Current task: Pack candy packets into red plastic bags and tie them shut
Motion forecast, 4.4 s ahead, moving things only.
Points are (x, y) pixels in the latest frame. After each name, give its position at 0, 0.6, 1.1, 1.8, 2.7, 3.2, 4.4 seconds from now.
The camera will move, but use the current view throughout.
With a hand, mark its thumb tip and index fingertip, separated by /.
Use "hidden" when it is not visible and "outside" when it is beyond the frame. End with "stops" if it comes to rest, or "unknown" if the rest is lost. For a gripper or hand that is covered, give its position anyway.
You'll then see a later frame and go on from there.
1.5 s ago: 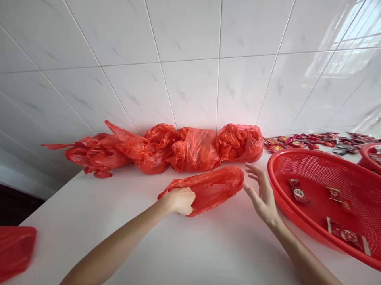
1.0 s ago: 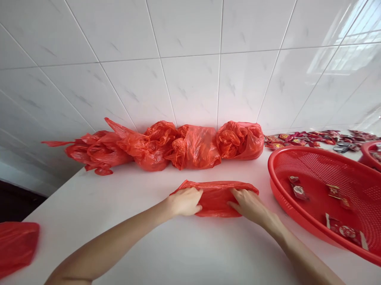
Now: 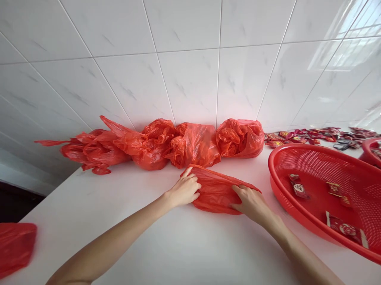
red plastic bag: (218, 191) (217, 193) (216, 195) (217, 192) (218, 196) (217, 198) (215, 199)
left hand: (197, 191)/(195, 196) (200, 188)/(204, 196) (194, 205)/(192, 197) (197, 194)/(197, 193) (203, 201)/(208, 193) (202, 205)/(203, 187) (200, 210)/(202, 189)
right hand: (234, 203)/(236, 200) (232, 193)/(225, 200) (235, 208)/(230, 196) (230, 200)/(234, 203) (226, 205)/(226, 199) (231, 209)/(228, 192) (235, 212)/(224, 210)

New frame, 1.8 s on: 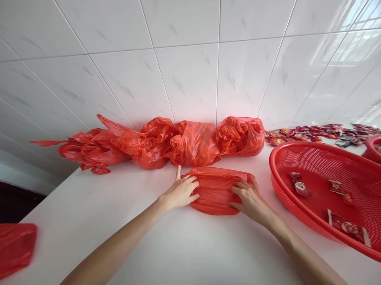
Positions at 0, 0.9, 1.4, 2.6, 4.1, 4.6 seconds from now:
red plastic bag: (217, 191) (219, 195) (217, 196) (215, 198) (214, 194) (215, 193)
left hand: (198, 193)/(197, 192) (203, 200)/(208, 192) (202, 204)/(203, 185) (201, 209)/(203, 188) (195, 203)/(194, 214) (183, 202)/(184, 213)
right hand: (230, 199)/(234, 201) (226, 203)/(227, 198) (232, 208)/(228, 190) (235, 211)/(225, 209) (227, 203)/(233, 210) (286, 192)/(282, 186)

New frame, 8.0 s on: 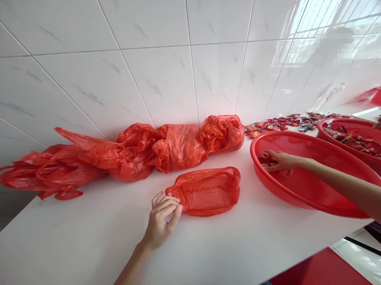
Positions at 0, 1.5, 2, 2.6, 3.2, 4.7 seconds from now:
handful of red candy packets: (270, 161) (269, 156) (267, 160) (264, 161) (275, 149) (191, 217)
red candy packet with white label: hidden hidden hidden hidden (282, 157) (208, 213)
left hand: (179, 206)/(179, 217) (179, 205)/(178, 218) (179, 206)/(178, 218) (179, 206)/(178, 218) (179, 206)/(178, 218) (186, 206)/(188, 195)
right hand: (263, 165)/(264, 154) (268, 161)/(263, 157) (258, 167)/(259, 161) (260, 168)/(261, 166) (262, 153)/(263, 150) (190, 203)/(193, 194)

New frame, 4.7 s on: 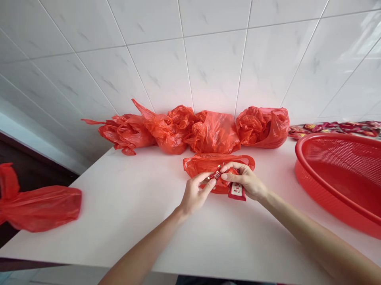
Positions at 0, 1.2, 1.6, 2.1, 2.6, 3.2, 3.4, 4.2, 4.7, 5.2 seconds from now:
handful of red candy packets: (227, 181) (223, 172) (228, 170) (219, 175) (225, 164) stops
red candy packet with white label: (237, 191) (224, 180) (226, 180) (225, 183) (222, 184) (220, 181) stops
left hand: (216, 180)/(217, 173) (210, 176)/(210, 181) (209, 177)/(208, 186) (210, 178)/(208, 187) (215, 182)/(214, 181) (216, 181)/(217, 180) (218, 182)/(220, 179) (217, 183)/(216, 188) (217, 184)/(215, 191) (217, 184)/(215, 191)
right hand: (222, 176)/(224, 172) (228, 167)/(222, 163) (235, 171)/(229, 166) (233, 186)/(222, 179) (225, 186)/(220, 180) (223, 182)/(230, 188) (224, 180)/(232, 187) stops

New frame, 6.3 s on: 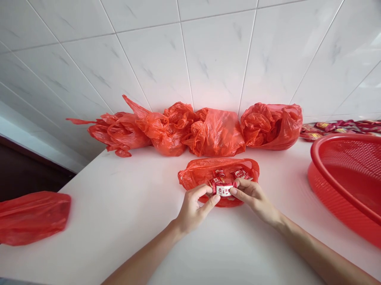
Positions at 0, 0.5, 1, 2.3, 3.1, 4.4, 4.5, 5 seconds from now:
left hand: (219, 195)/(215, 202) (219, 194)/(215, 201) (214, 190)/(215, 184) (215, 192)/(213, 179) (217, 194)/(217, 182) (214, 188)/(216, 191) stops
right hand: (230, 192)/(235, 196) (230, 192)/(234, 196) (231, 193)/(230, 188) (229, 192)/(228, 178) (229, 194)/(226, 184) (229, 191)/(225, 191) stops

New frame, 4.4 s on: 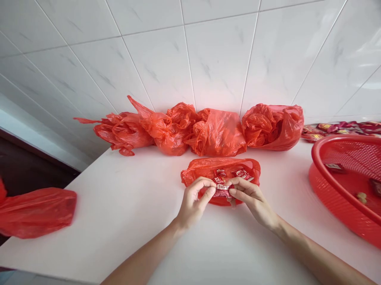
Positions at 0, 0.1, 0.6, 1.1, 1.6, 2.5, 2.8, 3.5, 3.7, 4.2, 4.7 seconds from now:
handful of red candy packets: (231, 176) (231, 176) (231, 176) (231, 176) (231, 176) (231, 176) (231, 176) (231, 176) (231, 176) (230, 183) (229, 195)
red candy packet with white label: (222, 188) (222, 188) (222, 189) (223, 188) (224, 186) (224, 193) (225, 196) (228, 190) (228, 190) (230, 193) (231, 204)
left hand: (215, 186)/(217, 189) (214, 186)/(217, 189) (213, 187)/(217, 189) (214, 190)/(218, 190) (214, 190)/(218, 187) (223, 195)/(225, 189) (225, 195)/(226, 192) (216, 188)/(215, 176) (205, 181)/(206, 174) (189, 169)/(189, 168) (183, 163)/(181, 158)
right hand: (229, 189)/(225, 190) (229, 188)/(226, 190) (231, 189)/(225, 190) (231, 189)/(224, 188) (232, 187)/(227, 176) (228, 193)/(229, 192) (229, 192)/(230, 195) (230, 185)/(229, 181) (239, 177)/(237, 170) (251, 165)/(254, 160) (264, 162)/(262, 156)

